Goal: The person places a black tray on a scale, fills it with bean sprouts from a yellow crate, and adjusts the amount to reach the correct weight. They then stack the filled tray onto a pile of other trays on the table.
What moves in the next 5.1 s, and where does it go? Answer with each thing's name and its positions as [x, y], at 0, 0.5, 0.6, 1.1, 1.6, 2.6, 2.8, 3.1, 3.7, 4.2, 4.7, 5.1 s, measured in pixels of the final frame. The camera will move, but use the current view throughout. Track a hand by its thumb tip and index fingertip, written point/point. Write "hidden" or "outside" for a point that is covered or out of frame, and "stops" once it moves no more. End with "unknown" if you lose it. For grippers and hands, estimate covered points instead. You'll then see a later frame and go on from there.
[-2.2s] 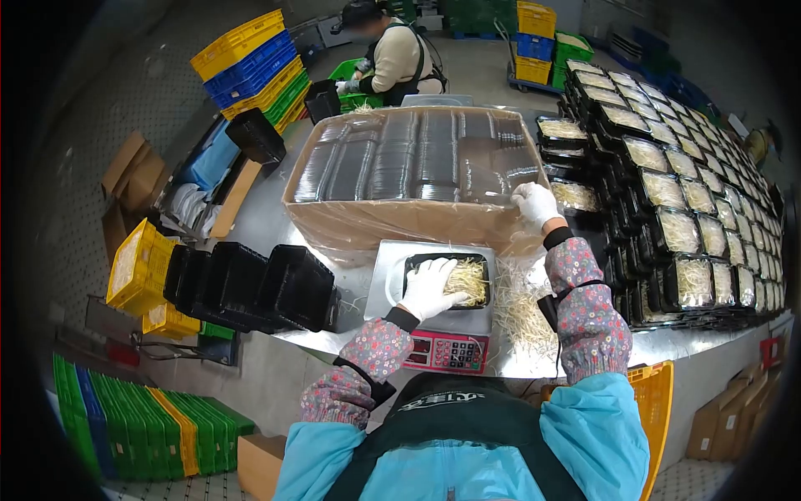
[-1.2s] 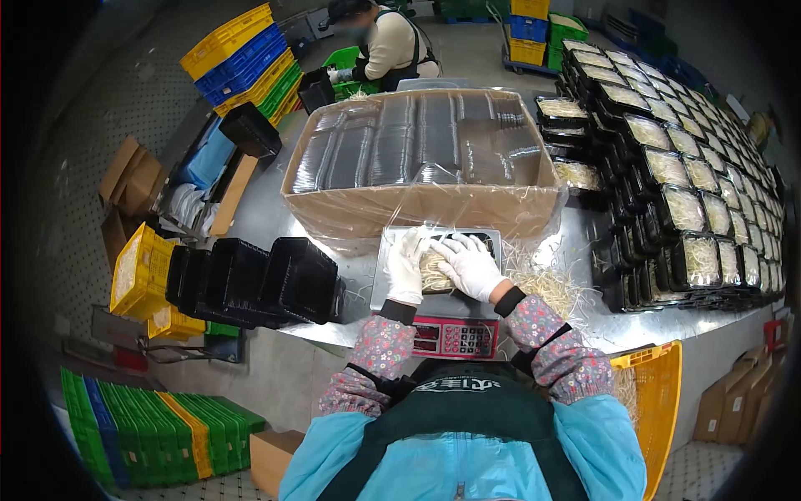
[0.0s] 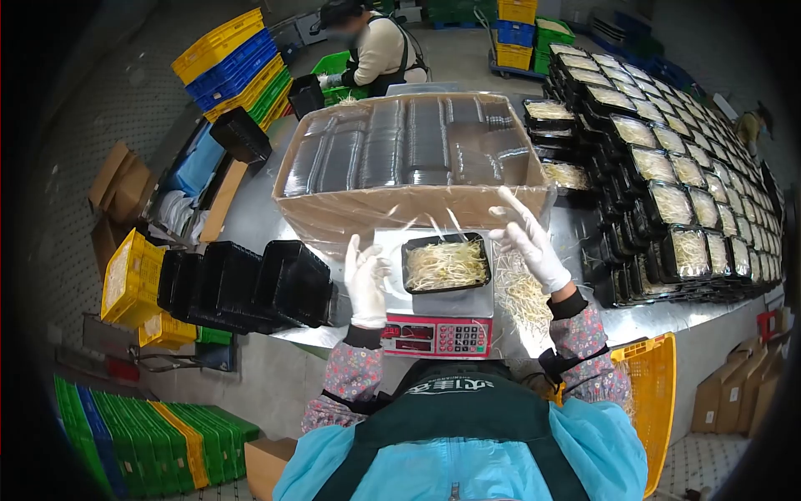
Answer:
black tray filled with bean sprouts: [446, 264] [443, 264] [443, 265] [443, 265] [478, 272] [566, 165] [566, 165] [566, 165] [566, 165] [566, 165] [566, 165] hidden
clear plastic lid: [446, 262] [443, 261] [443, 263] [443, 263] [479, 269] [566, 161] [566, 161] [566, 161] [566, 161] [566, 161] [566, 161] hidden
black plastic tray: [297, 283] [297, 283] [297, 283] [297, 283] [297, 283] [297, 283] [297, 283] [284, 272] [427, 175] [563, 284] stops
left hand: [373, 257]/[355, 236] [403, 244]/[399, 239] [403, 247]/[404, 243] [405, 282]/[404, 280] [442, 270]/[435, 259] [307, 282]/[278, 266] [301, 294]/[290, 280] [286, 289]/[281, 290] [432, 212]/[425, 199] [562, 317]/[584, 304] [586, 409]/[609, 399] [599, 403]/[612, 388]
right hand: [508, 226]/[497, 202] [470, 239]/[471, 231] [469, 237]/[468, 236] [483, 274]/[491, 272] [527, 258]/[529, 246] [581, 179]/[574, 188] [576, 201]/[574, 202] [502, 217]/[501, 211] [477, 263]/[502, 240] [595, 427]/[605, 418] [579, 440]/[605, 421] [594, 438]/[600, 426]

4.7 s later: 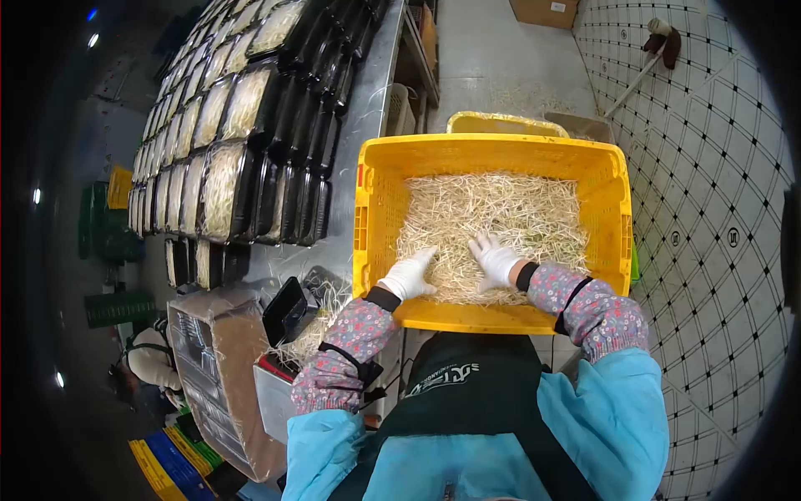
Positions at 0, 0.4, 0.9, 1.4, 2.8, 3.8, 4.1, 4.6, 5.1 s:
left hand: [433, 289]/[435, 246] [440, 258]/[432, 225] [476, 241]/[485, 217] [488, 230]/[474, 218] [489, 279]/[499, 229] [434, 284]/[430, 235] [433, 280]/[432, 233] [431, 283]/[427, 258] [430, 276]/[429, 257]
right hand: [481, 291]/[473, 242] [491, 260]/[479, 248] [503, 240]/[496, 225] [490, 227]/[493, 211] [518, 284]/[509, 235] [459, 276]/[463, 233] [457, 272]/[461, 232] [460, 280]/[458, 248] [433, 226]/[438, 224]

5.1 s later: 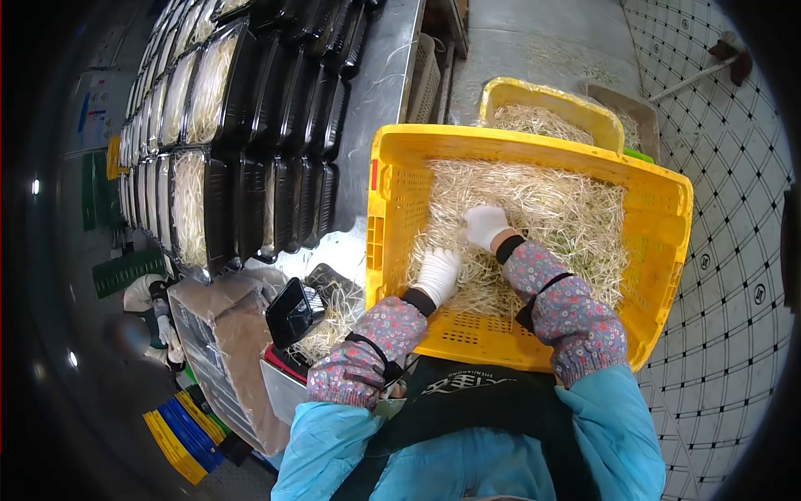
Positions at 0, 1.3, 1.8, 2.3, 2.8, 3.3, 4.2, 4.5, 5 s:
bunch of bean sprouts: hidden hidden hidden hidden hidden hidden [553, 242] [532, 206] [519, 203]
left hand: [452, 279]/[452, 258] [455, 286]/[456, 252] [458, 282]/[453, 257] [550, 290]/[565, 257] [541, 289]/[551, 263] [544, 298]/[568, 248] [530, 257]/[539, 224] [510, 227]/[514, 175] [510, 250]/[501, 188]
right hand: [461, 225]/[466, 221] [487, 290]/[483, 243] [500, 282]/[501, 261] [590, 294]/[587, 254] [570, 302]/[567, 277] [568, 312]/[581, 246] [576, 265]/[571, 225] [550, 235]/[554, 184] [524, 214]/[538, 170]

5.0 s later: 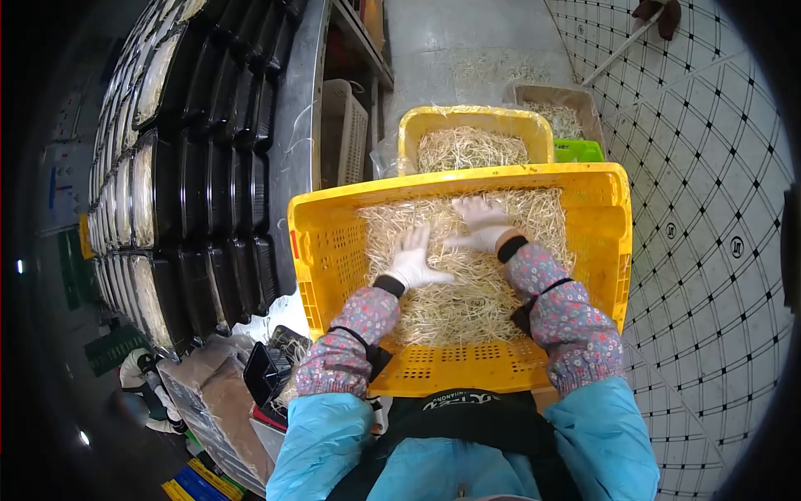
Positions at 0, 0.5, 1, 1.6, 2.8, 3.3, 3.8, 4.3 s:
black plastic tray: [265, 373] [265, 373] [265, 373] [265, 373] [265, 373] [265, 373] [265, 373] [253, 390]
bunch of bean sprouts: [446, 234] [456, 256] [457, 229] [447, 236] [414, 262] [417, 250] [426, 253] [415, 286]
left hand: [447, 281]/[427, 222] [444, 277]/[434, 244] [412, 320]/[429, 289] [434, 267]/[422, 211] [395, 261]/[393, 250] [269, 371]/[271, 349] [250, 398]/[242, 404] [239, 407]/[233, 405]
right hand: [450, 244]/[458, 197] [483, 268]/[481, 247] [473, 239]/[470, 205] [475, 240]/[460, 208] [435, 279]/[429, 221] [434, 265]/[429, 221] [442, 274]/[442, 217] [444, 297]/[420, 246]

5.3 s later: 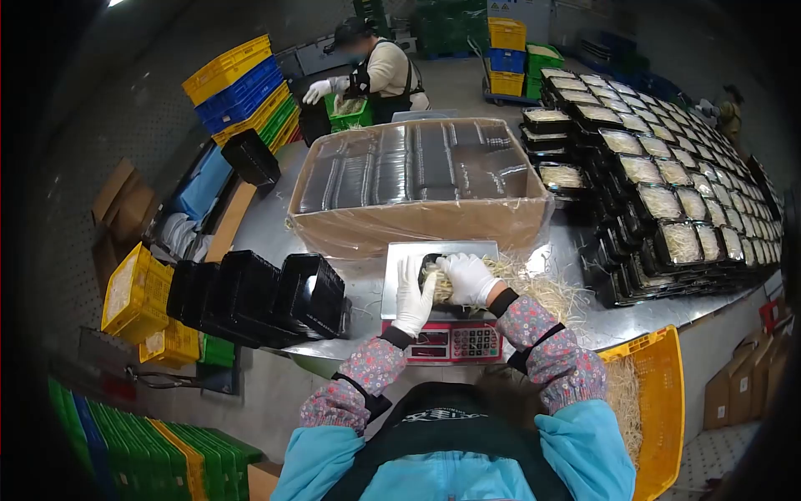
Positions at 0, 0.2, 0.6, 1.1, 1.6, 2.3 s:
black plastic tray: [451, 283] [440, 276] [454, 266] stops
bunch of bean sprouts: [444, 282] [447, 273] [462, 266] [464, 263] [455, 264] [471, 263]
left hand: [434, 276]/[414, 256] [443, 279]/[434, 252] [449, 269]/[442, 246] [447, 269]/[439, 246] [406, 232]/[394, 219] [473, 280]/[466, 248]
right hand: [452, 291]/[443, 265] [442, 294]/[434, 261] [488, 271]/[486, 258] [541, 244]/[539, 241] [514, 273]/[521, 218] [502, 260]/[504, 257]

